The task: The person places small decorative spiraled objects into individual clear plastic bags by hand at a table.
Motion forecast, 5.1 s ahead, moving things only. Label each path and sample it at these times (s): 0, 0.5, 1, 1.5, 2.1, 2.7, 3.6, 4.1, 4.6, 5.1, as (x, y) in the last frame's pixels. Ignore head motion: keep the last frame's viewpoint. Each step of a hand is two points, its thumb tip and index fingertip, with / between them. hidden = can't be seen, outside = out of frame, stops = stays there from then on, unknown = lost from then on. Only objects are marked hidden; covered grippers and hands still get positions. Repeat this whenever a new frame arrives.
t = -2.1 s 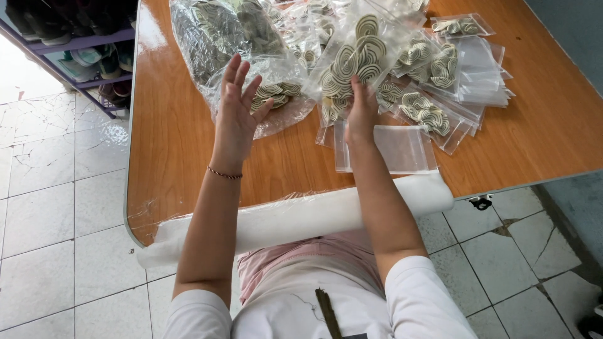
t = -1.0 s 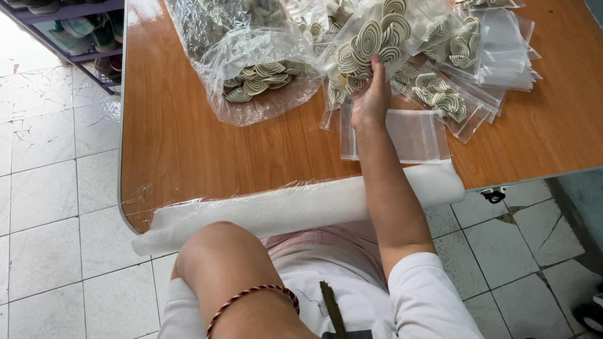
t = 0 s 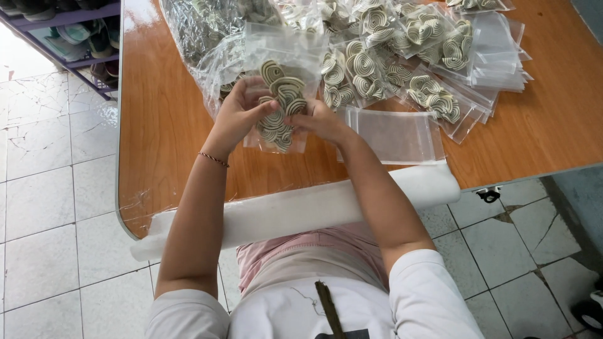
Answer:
small clear plastic bag of spirals: (283, 94) (267, 106) (265, 113) (276, 147) (279, 145) (276, 142) (275, 131) stops
cream and brown spiral disc: hidden hidden hidden hidden hidden hidden hidden (314, 77) (303, 89) (306, 97)
left hand: (278, 106)/(266, 79) (269, 115)/(266, 93) (262, 123)/(260, 102) (268, 158)/(272, 142) (270, 154)/(275, 138) (269, 152)/(272, 135) (267, 139)/(273, 117) (269, 137)/(271, 118) stops
right hand: (286, 121)/(283, 107) (293, 135)/(285, 111) (291, 125)/(294, 99) (274, 85)/(275, 72) (266, 85)/(275, 77) (281, 83)/(276, 77) (300, 104)/(293, 99) (320, 78)/(322, 68) (311, 88)/(311, 81) (316, 95)/(308, 87)

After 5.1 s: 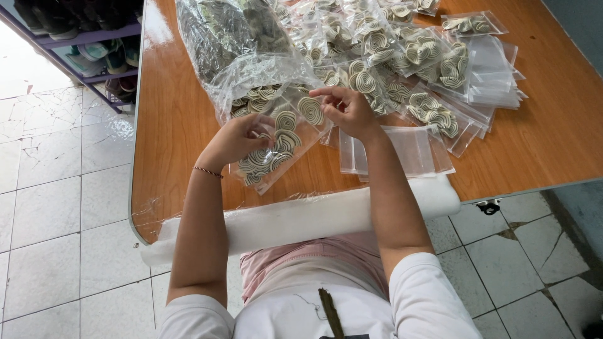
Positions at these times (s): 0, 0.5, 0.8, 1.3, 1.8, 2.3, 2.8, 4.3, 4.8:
small clear plastic bag of spirals: (281, 138) (279, 136) (284, 146) (286, 155) (286, 155) (287, 154) (287, 153) (281, 109) (280, 100)
cream and brown spiral disc: (311, 110) (302, 122) (307, 138) (310, 148) (314, 146) (316, 140) (314, 138) hidden hidden
left hand: (271, 146)/(275, 126) (269, 146)/(274, 125) (273, 154)/(276, 134) (276, 161)/(279, 143) (278, 160)/(277, 143) (285, 158)/(280, 147) (286, 162)/(286, 141) (282, 114)/(273, 99) (292, 133)/(283, 103)
right hand: (321, 108)/(313, 101) (319, 106)/(309, 111) (312, 119)/(308, 117) (302, 138)/(301, 136) (305, 138)/(305, 132) (306, 133)/(308, 125) (305, 125)/(305, 120) (302, 130)/(310, 87) (285, 133)/(289, 124)

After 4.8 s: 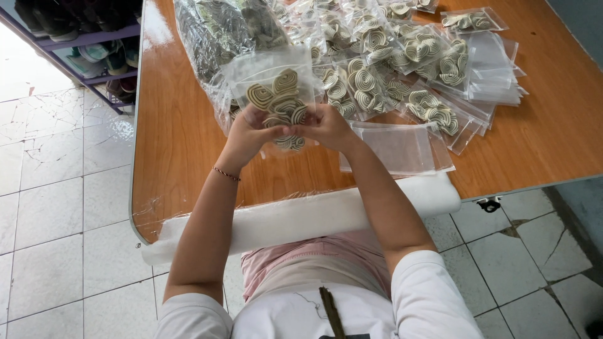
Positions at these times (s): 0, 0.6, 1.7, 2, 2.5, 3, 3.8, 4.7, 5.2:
small clear plastic bag of spirals: (279, 99) (281, 104) (278, 97) (281, 97) (289, 99) (288, 100) (289, 96) (185, 70) (178, 62)
left hand: (291, 133)/(282, 103) (297, 133)/(286, 100) (290, 119)/(277, 98) (290, 123)/(280, 109) (295, 126)/(289, 114) (298, 126)/(289, 118) (283, 122)/(274, 112) (211, 97)/(205, 90) (204, 91)/(197, 85)
right hand: (284, 132)/(288, 123) (304, 106)/(302, 80) (289, 138)/(292, 125) (286, 124)/(297, 128) (288, 116)/(288, 110) (291, 119)/(290, 108) (322, 98)/(324, 78) (289, 120)/(283, 110) (281, 128)/(278, 110)

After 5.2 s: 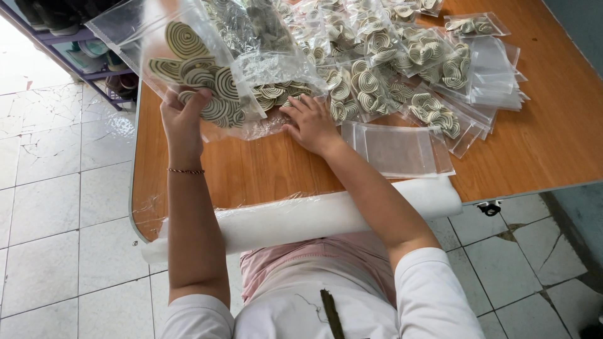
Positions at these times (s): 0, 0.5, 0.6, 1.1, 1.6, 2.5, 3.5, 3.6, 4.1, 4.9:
small clear plastic bag of spirals: (185, 60) (189, 62) (190, 61) (192, 62) (258, 94) (283, 112) (286, 114) (286, 114) (289, 118) (292, 124)
cream and brown spiral disc: hidden hidden hidden (286, 98) (346, 72) (321, 95) (304, 105) (306, 106) (304, 113) (306, 118)
left hand: (210, 90)/(203, 84) (214, 90)/(204, 91) (214, 90)/(205, 93) (217, 88)/(208, 92) (255, 119)/(242, 114) (278, 140)/(266, 126) (280, 141)/(273, 129) (281, 143)/(274, 130) (283, 144)/(276, 130) (291, 144)/(283, 120)
right hand: (284, 128)/(281, 110) (278, 105)/(273, 88) (279, 106)/(270, 90) (288, 107)/(285, 99) (344, 78)/(347, 68) (326, 92)/(321, 77) (320, 98)/(314, 90) (321, 100)/(317, 90) (331, 103)/(310, 92) (314, 106)/(318, 100)

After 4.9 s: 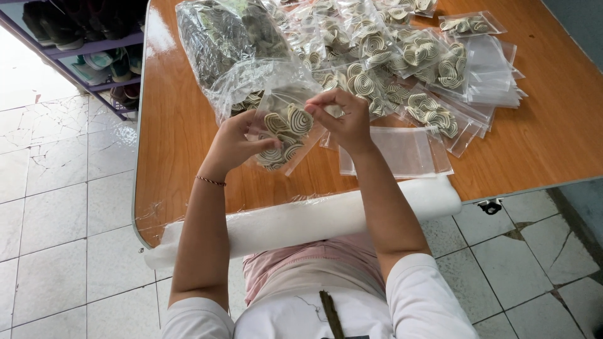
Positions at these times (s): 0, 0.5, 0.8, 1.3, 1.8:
small clear plastic bag of spirals: (285, 127) (282, 141) (280, 146) stops
cream and brown spiral disc: (299, 121) (293, 132) (292, 137) (293, 140) (293, 142)
left hand: (285, 147)/(277, 123) (286, 125)/(279, 117) (290, 129)/(284, 121) stops
right hand: (306, 109)/(309, 103) (299, 119)/(301, 99) (298, 128)/(297, 120) (298, 129)/(297, 123) (297, 131)/(296, 127)

